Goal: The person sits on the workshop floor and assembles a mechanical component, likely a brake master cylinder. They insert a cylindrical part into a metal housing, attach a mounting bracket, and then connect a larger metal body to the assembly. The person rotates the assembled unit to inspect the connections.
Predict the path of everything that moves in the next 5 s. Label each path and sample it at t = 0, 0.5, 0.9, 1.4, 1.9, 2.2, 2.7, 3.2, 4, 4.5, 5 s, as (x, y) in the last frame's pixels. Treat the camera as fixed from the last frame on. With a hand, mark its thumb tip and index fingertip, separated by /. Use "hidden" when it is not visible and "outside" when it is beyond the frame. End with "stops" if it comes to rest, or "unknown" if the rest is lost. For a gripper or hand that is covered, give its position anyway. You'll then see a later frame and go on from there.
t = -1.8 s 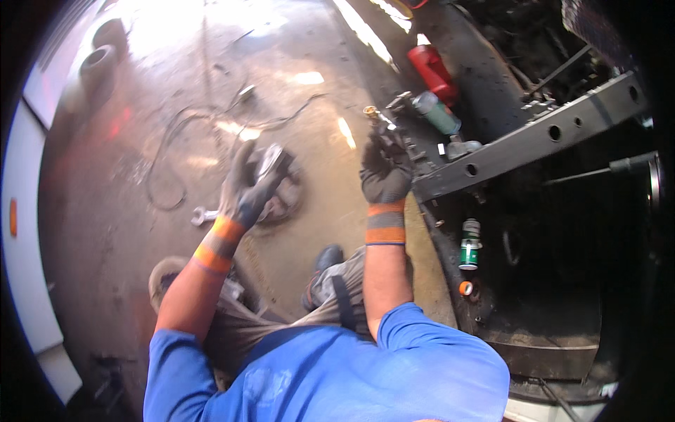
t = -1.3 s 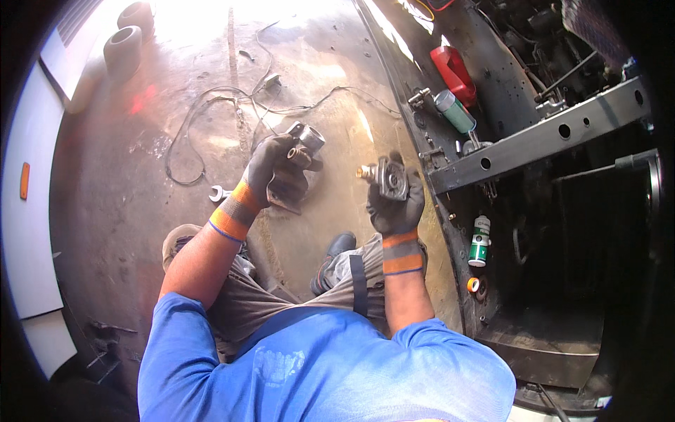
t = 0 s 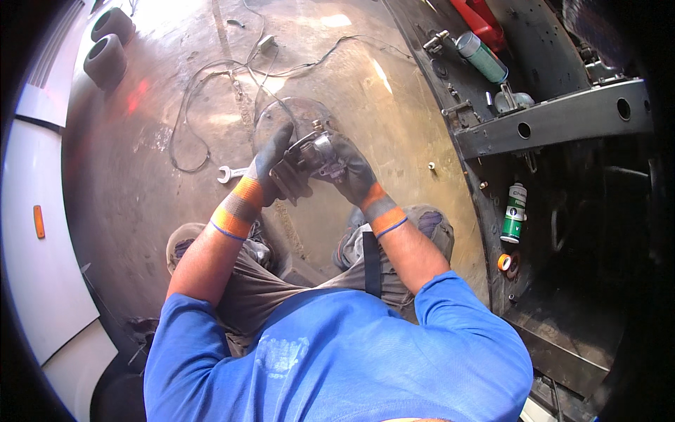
metal housing with black mounting bracket: (302, 164) (298, 165) (312, 141) (293, 117) (314, 136) (321, 136) (316, 138) (320, 137) (330, 145) (326, 144) (331, 147)
square metal valve body with brass fittings: (328, 153) (326, 151) (344, 143) (351, 124) (339, 136) (347, 131) (338, 135) (343, 133) stops
left hand: (288, 123)/(312, 147) (283, 126)/(309, 150) (316, 142)/(312, 136) (259, 120)/(277, 118) (285, 132)/(297, 131) (288, 133)/(300, 135) (289, 137)/(300, 138) (290, 138)/(301, 136) (306, 149)/(310, 132) (298, 142)/(307, 130) (303, 157)/(306, 134)
right hand: (338, 138)/(316, 132) (326, 147)/(312, 138) (349, 131)/(340, 121) (378, 102)/(348, 98) (334, 136)/(325, 120) (335, 143)/(339, 116) (335, 140)/(329, 118) (345, 135)/(337, 117) (357, 122)/(339, 116) (368, 117)/(340, 114) (368, 122)/(341, 111)

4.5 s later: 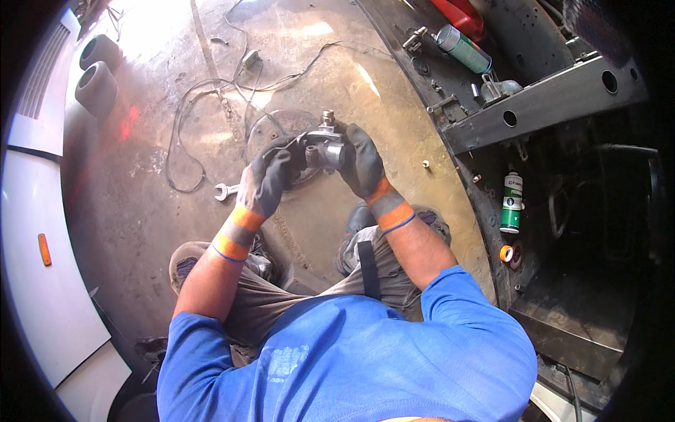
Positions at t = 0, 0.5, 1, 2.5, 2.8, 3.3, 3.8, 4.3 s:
metal housing with black mounting bracket: (311, 155) (316, 158) (313, 164) (295, 153) (282, 148) (271, 154) stops
square metal valve body with brass fittings: (327, 137) (328, 138) (332, 141) (321, 165) (315, 159) (316, 156) (310, 160) (318, 159)
left hand: (284, 156)/(292, 143) (289, 170)/(291, 147) (291, 177)/(294, 153) (305, 179)/(302, 151) (301, 175)/(297, 149) (288, 179)/(285, 147) stops
right hand: (351, 124)/(323, 124) (350, 128)/(324, 121) (340, 144)/(327, 121) (337, 136)/(302, 146) (334, 153)/(303, 151) (323, 165)/(317, 125) (314, 175)/(314, 130) (322, 175)/(311, 130)

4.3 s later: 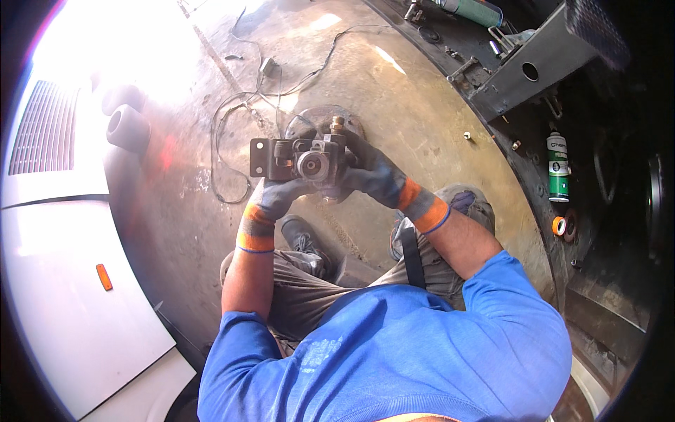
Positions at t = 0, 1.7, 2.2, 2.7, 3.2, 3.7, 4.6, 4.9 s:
metal housing with black mounting bracket: (292, 161) (301, 172) (296, 162) (293, 163) (295, 164) (298, 162) stops
left hand: (315, 183)/(312, 156) (313, 184)/(312, 162) (323, 185)/(320, 155) (323, 191)/(321, 162) (313, 191)/(323, 173) (325, 190)/(323, 153) (326, 184)/(318, 143) (326, 185)/(321, 145)
right hand: (338, 174)/(324, 129) (348, 184)/(321, 143) (344, 176)/(322, 145) (339, 176)/(321, 147) (339, 178)/(323, 147) (345, 175)/(323, 148) (353, 173)/(324, 141) (356, 175)/(326, 144)

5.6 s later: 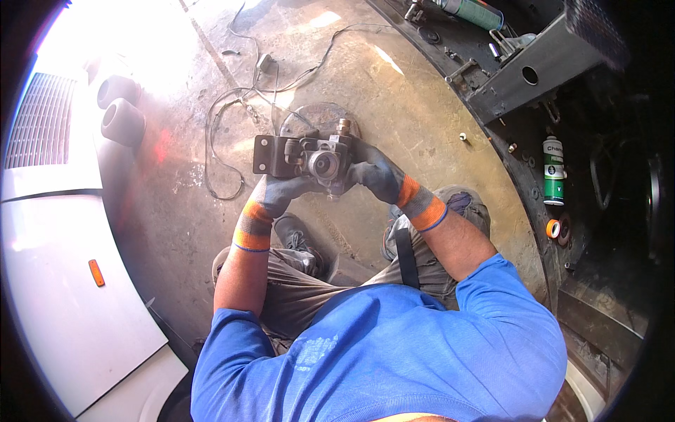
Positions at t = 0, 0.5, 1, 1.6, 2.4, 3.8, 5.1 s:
right hand: (349, 173)/(321, 141) (348, 173)/(320, 143) (350, 175)/(322, 144) (341, 173)/(318, 148) (342, 168)/(319, 151) (347, 159)/(321, 155) (348, 165)/(321, 151)

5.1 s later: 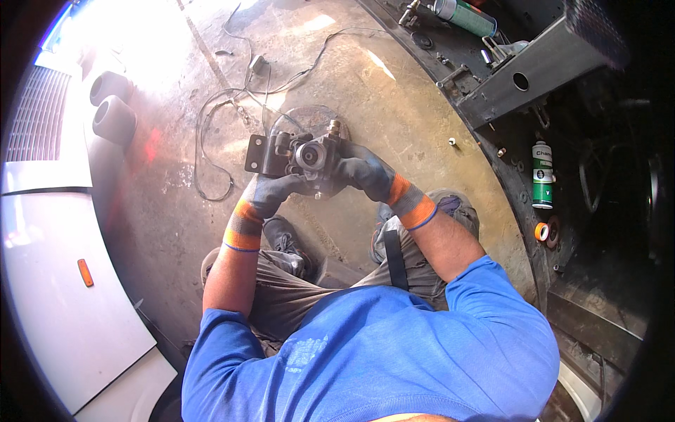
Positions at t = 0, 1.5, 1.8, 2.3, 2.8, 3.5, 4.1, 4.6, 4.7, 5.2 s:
metal housing with black mounting bracket: (289, 155) (293, 162) (294, 163) (294, 164) (295, 162) (289, 160) (299, 153) (307, 163) (309, 163) (311, 168)
square metal valve body with brass fittings: (328, 156) (342, 157) (342, 157) (343, 157) (342, 157) (341, 158) (336, 150) stops
left hand: (304, 186)/(303, 142) (313, 188)/(309, 145) (312, 188)/(310, 149) (315, 188)/(311, 147) (314, 186)/(314, 152) (307, 188)/(309, 146) (310, 179)/(303, 140) (324, 177)/(310, 137) (324, 178)/(312, 143) (322, 179)/(313, 149)
right hand: (339, 167)/(312, 153) (359, 121)/(324, 133) (362, 120)/(326, 129) (356, 125)/(327, 128) (356, 124)/(324, 131) (357, 124)/(325, 137) (352, 118)/(314, 132) (351, 123)/(311, 132) (349, 125)/(311, 137) (351, 123)/(313, 139)

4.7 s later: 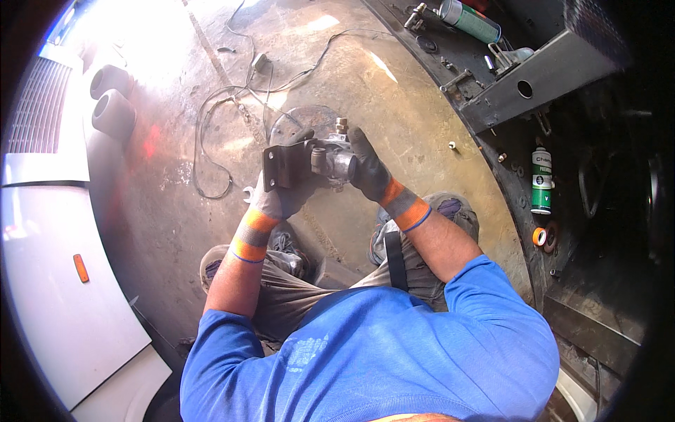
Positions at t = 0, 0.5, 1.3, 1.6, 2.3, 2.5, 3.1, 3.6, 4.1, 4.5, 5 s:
metal housing with black mounting bracket: (312, 164) (314, 169) (309, 167) (314, 168) (297, 155) (294, 154) (309, 165) (320, 183) (317, 180) (323, 173) (319, 173)
left hand: (326, 179)/(315, 143) (325, 180)/(317, 150) (325, 182)/(314, 149) (328, 176)/(319, 148) (311, 183)/(300, 141) (311, 176)/(299, 134) (323, 173)/(316, 154) (336, 188)/(320, 152) (331, 185)/(319, 144) (340, 183)/(318, 132) (341, 195)/(340, 169)
right hand: (353, 127)/(315, 138) (356, 125)/(316, 139) (352, 125)/(316, 137) (354, 126)/(314, 138) (354, 125)/(319, 128) (353, 125)/(318, 128) (353, 127)/(317, 132) (355, 130)/(316, 150) (327, 171)/(311, 153) (335, 170)/(321, 138) (350, 139)/(314, 144)

